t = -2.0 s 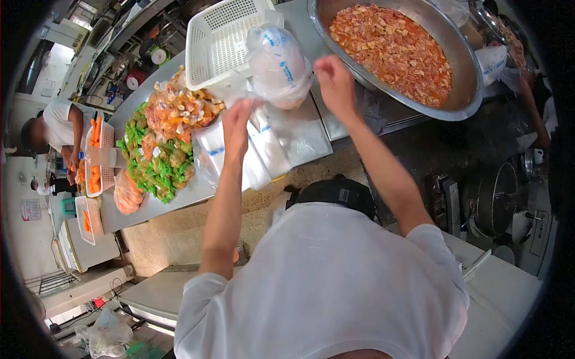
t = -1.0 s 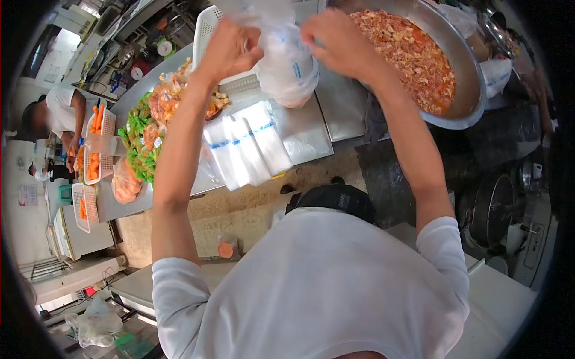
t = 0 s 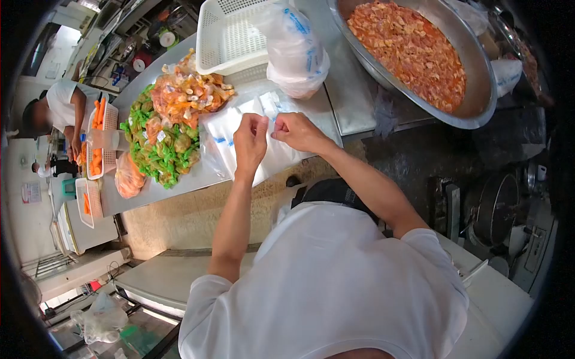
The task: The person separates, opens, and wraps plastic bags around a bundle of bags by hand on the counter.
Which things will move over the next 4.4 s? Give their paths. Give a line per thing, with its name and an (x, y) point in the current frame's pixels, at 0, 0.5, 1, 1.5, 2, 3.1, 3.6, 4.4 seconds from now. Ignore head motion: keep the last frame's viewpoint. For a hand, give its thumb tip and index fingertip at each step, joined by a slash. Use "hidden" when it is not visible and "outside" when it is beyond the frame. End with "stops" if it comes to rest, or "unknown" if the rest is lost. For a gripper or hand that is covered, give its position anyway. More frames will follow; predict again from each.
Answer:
clear plastic bag with blue print: (268, 135) (308, 72) (294, 50) (295, 38) (295, 38) hidden hidden hidden
clear plastic bag with blue print: hidden hidden hidden (273, 129) (285, 95) (291, 48) (299, 45) hidden
clear plastic bag with blue print: hidden hidden hidden hidden hidden hidden (286, 135) (299, 49)
left hand: (266, 121)/(265, 125) (263, 65)/(252, 83) (281, 76)/(275, 71) (268, 128)/(264, 134) (279, 111)/(289, 105) (281, 73)/(281, 76) (280, 129)/(290, 128) (271, 77)/(263, 72)
right hand: (274, 136)/(284, 133) (351, 45)/(361, 38) (334, 73)/(324, 66) (285, 132)/(286, 128) (299, 125)/(323, 119) (338, 62)/(331, 54) (307, 122)/(308, 121) (372, 68)/(377, 49)

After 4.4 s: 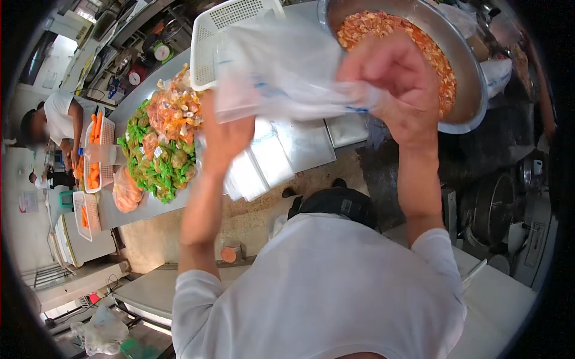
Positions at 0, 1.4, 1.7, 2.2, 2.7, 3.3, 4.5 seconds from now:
clear plastic bag with blue print: hidden (265, 149) (269, 142) (261, 34) (276, 73) (279, 65) (279, 65)
clear plastic bag with blue print: hidden hidden hidden hidden hidden (285, 166) (286, 147)
left hand: (262, 98)/(255, 93) (265, 143)/(263, 146) (244, 136)/(257, 130) (251, 61)/(247, 47) (270, 99)/(266, 95) (284, 156)/(283, 151) (294, 142)/(292, 145)
right hand: (355, 90)/(360, 72) (272, 153)/(283, 149) (292, 143)/(309, 140) (318, 58)/(316, 53) (324, 90)/(315, 83) (284, 154)/(296, 149) (296, 160)/(311, 154)

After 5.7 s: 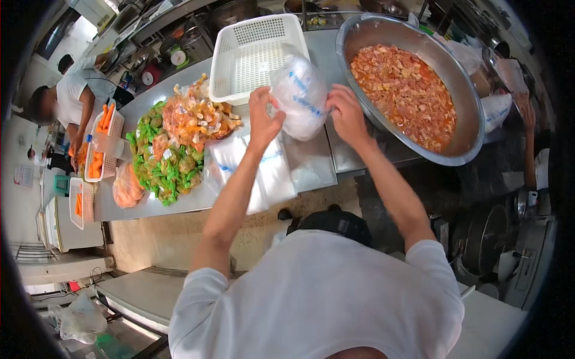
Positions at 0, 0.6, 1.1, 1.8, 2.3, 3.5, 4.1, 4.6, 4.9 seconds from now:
clear plastic bag with blue print: hidden (264, 165) (281, 179) (268, 59) (286, 87) (296, 91) stops
clear plastic bag with blue print: hidden hidden hidden hidden hidden (252, 126) (285, 178) (298, 168) (319, 163)
left hand: (278, 111)/(273, 108) (265, 162)/(261, 167) (282, 172)/(283, 175) (278, 91)/(273, 81) (284, 121)/(278, 119) (254, 126)/(261, 129) (284, 170)/(288, 168) (294, 169)/(299, 164) (302, 175)/(318, 179)
right hand: (341, 108)/(333, 102) (311, 160)/(308, 158) (282, 178)/(296, 176) (351, 137)/(361, 126) (334, 113)/(330, 111) (348, 109)/(346, 101) (293, 179)/(300, 178) (316, 171)/(328, 174) (346, 145)/(352, 146)

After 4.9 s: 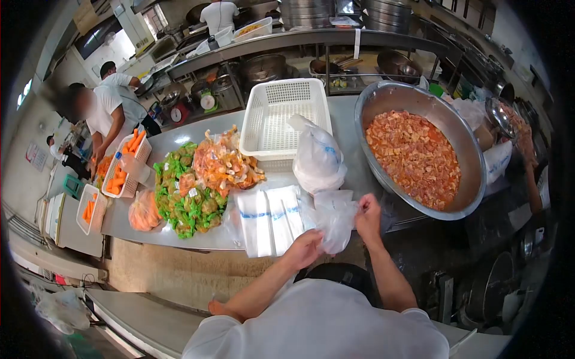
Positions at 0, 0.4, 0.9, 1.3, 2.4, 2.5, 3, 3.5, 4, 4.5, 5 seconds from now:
clear plastic bag with blue print: (332, 218) (307, 112) (311, 158) (318, 151) (318, 151) hidden hidden hidden hidden hidden hidden
clear plastic bag with blue print: hidden hidden hidden (283, 209) (342, 212) (343, 187) (314, 161) stops
left hand: (317, 227)/(330, 232) (302, 139)/(301, 133) (307, 184)/(306, 178) (307, 222)/(305, 209) (305, 211)/(312, 221) (315, 198)/(314, 204) (299, 171)/(293, 170) (260, 205)/(259, 209) (286, 228)/(275, 234) (263, 231)/(258, 233) (233, 224)/(231, 214)
right hand: (356, 204)/(362, 206) (346, 164)/(346, 158) (344, 181)/(340, 178) (327, 217)/(328, 212) (366, 182)/(377, 187) (373, 181)/(386, 179) (344, 178)/(338, 172) (341, 206)/(338, 201) (302, 229)/(300, 224) (297, 228)/(298, 225) (282, 224)/(285, 216)

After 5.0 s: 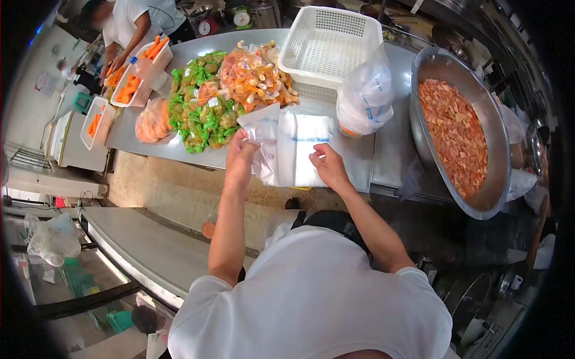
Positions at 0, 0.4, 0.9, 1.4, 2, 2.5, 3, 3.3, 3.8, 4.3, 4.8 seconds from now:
plain clear plastic sleeve: (262, 142) (249, 140) (295, 130) (333, 149) (264, 98) hidden hidden hidden hidden hidden hidden
clear plastic bag with blue print: hidden hidden hidden hidden (382, 142) (354, 171) (354, 161) (347, 160) (396, 112) (356, 95) (368, 95)
left hand: (259, 143)/(258, 132) (215, 135)/(217, 118) (312, 158)/(307, 152) (329, 150)/(329, 150) (231, 104)/(239, 104) (349, 174)/(348, 179) (354, 185)/(353, 184) (349, 182)/(354, 175) (365, 113)/(353, 117) (344, 110)/(346, 102) (338, 182)/(332, 182)
right hand: (311, 156)/(315, 148) (282, 148)/(277, 146) (313, 163)/(315, 156) (347, 170)/(350, 165) (414, 149)/(414, 155) (367, 174)/(364, 178) (349, 189)/(355, 187) (352, 187)/(361, 187) (444, 159)/(452, 145) (389, 130)/(385, 121) (346, 179)/(353, 182)

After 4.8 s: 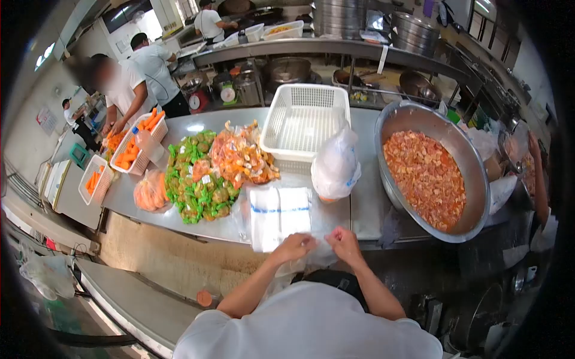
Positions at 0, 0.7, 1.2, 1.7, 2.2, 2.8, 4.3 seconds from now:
clear plastic bag with blue print: (319, 251) (335, 234) (332, 163) (332, 162) (333, 159) (333, 159) hidden
clear plastic bag with blue print: hidden hidden hidden hidden (293, 216) (302, 215) (333, 161)
left hand: (318, 242)/(313, 242) (311, 226)/(314, 234) (319, 171)/(320, 163) (317, 181)/(309, 167) (293, 214)/(289, 216) (301, 216)/(303, 220) (296, 213)/(290, 217)
right hand: (325, 238)/(332, 240) (360, 214)/(366, 215) (359, 180)/(357, 177) (356, 186)/(353, 181) (324, 224)/(324, 221) (305, 227)/(317, 228) (343, 210)/(342, 206)

